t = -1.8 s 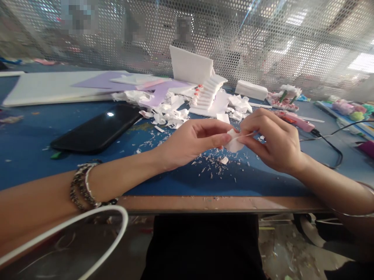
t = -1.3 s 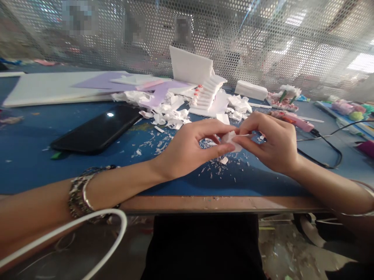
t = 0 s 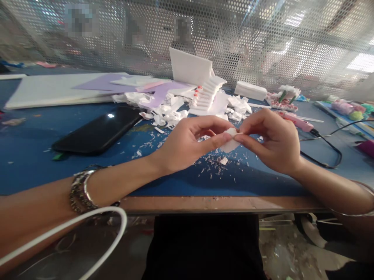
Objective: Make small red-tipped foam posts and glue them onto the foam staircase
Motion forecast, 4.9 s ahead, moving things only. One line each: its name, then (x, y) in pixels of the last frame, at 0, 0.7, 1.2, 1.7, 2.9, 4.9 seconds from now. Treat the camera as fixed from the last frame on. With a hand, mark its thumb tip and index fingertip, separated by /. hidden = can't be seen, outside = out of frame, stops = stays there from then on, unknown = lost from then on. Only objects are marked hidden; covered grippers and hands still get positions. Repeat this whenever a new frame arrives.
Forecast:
small white rolled foam piece: (230, 141) (229, 136) (227, 131) (232, 141) (233, 137) (215, 119)
left hand: (232, 137)/(236, 133) (231, 139)/(233, 132) (232, 136)/(231, 131) (232, 141)/(238, 137) (231, 146)/(242, 139) (211, 126)/(212, 123)
right hand: (234, 140)/(243, 137) (237, 145)/(234, 145) (238, 146)/(227, 138) (238, 147)/(238, 147) (233, 144)/(245, 144) unknown

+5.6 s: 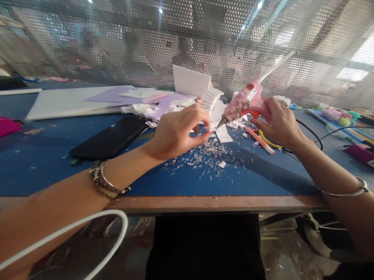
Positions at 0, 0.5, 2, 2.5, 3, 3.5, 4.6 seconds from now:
small white rolled foam piece: (212, 128) (211, 127) (209, 122) (222, 139) stops
pink hot glue gun: (245, 102) (245, 101) hidden (284, 127) stops
left hand: (208, 132)/(209, 129) (208, 131)/(209, 130) (210, 131)/(201, 119) (218, 142)/(213, 136) (220, 145)/(215, 139) (222, 148)/(221, 140) (221, 147)/(228, 131)

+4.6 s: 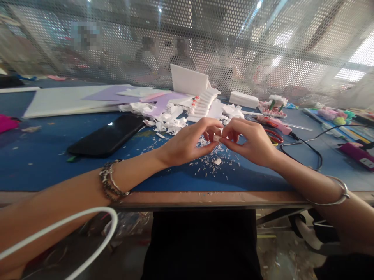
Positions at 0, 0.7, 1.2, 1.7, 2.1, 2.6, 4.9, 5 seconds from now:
small white rolled foam piece: (218, 138) (221, 137) (222, 136) (225, 139) (223, 137) (219, 137) (199, 108) (201, 109)
red and yellow handled scissors: (273, 136) (273, 136) (273, 136) (273, 136) (273, 136) (273, 136) (263, 136) (262, 135)
left hand: (216, 144)/(222, 129) (217, 142)/(222, 119) (220, 142)/(220, 128) (221, 141)/(219, 136) (220, 135)/(215, 136) (219, 139)/(216, 137) (195, 110)/(194, 110) (198, 113)/(197, 112)
right hand: (222, 140)/(227, 140) (222, 139)/(224, 134) (221, 140)/(222, 135) (222, 144)/(220, 138) (224, 143)/(218, 136) (226, 143)/(221, 143) (262, 134)/(262, 130) (261, 135)/(266, 135)

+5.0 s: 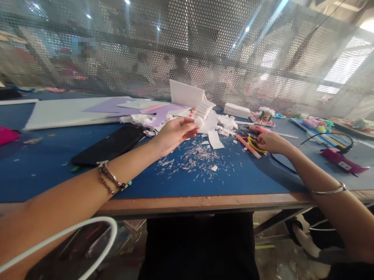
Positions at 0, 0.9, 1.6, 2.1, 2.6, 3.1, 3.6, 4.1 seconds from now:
small white rolled foam piece: (199, 121) (210, 100) (214, 116) (212, 114) (212, 115) (212, 117) (213, 115) (212, 162)
red and yellow handled scissors: (254, 143) (236, 130) (231, 138) (231, 138) (231, 137) (238, 135) (258, 115) (253, 151)
left hand: (196, 125)/(196, 124) (204, 100)/(204, 103) (216, 120)/(214, 122) (215, 120)/(215, 121) (214, 120)/(214, 122) (212, 118)/(211, 120) (214, 120)/(218, 121) (213, 171)/(217, 161)
right hand: (254, 143)/(258, 143) (226, 136)/(231, 139) (220, 146)/(233, 144) (221, 144)/(236, 148) (221, 141)/(233, 149) (227, 132)/(239, 145) (250, 116)/(256, 131) (248, 150)/(260, 150)

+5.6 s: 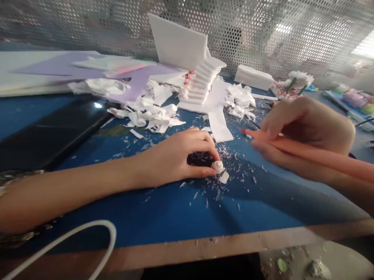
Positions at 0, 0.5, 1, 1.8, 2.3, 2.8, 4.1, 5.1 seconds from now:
orange marker with red tip: (310, 154) (277, 166) (274, 177) (269, 168) (270, 159) (270, 150) (266, 140) (267, 150)
left hand: (219, 174)/(218, 165) (218, 172)/(226, 162) (219, 167)/(221, 169) (216, 166)/(221, 167) (216, 166)/(221, 167) (216, 166)/(220, 169) (217, 167)/(217, 169) (217, 167)/(210, 168)
right hand: (254, 144)/(273, 142) (232, 175)/(239, 167) (234, 177)/(242, 172) (230, 171)/(241, 165) (231, 168)/(241, 163) (229, 160)/(241, 158) (221, 157)/(232, 157) (227, 161)/(239, 159)

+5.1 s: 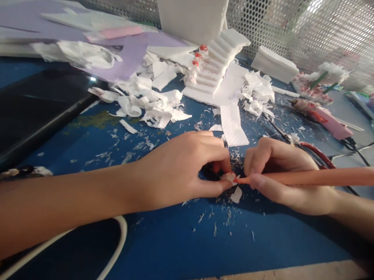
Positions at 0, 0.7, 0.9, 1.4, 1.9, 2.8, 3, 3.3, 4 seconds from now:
orange marker with red tip: (310, 178) (309, 181) (310, 185) (308, 191) (309, 189) (310, 184) (311, 180) stops

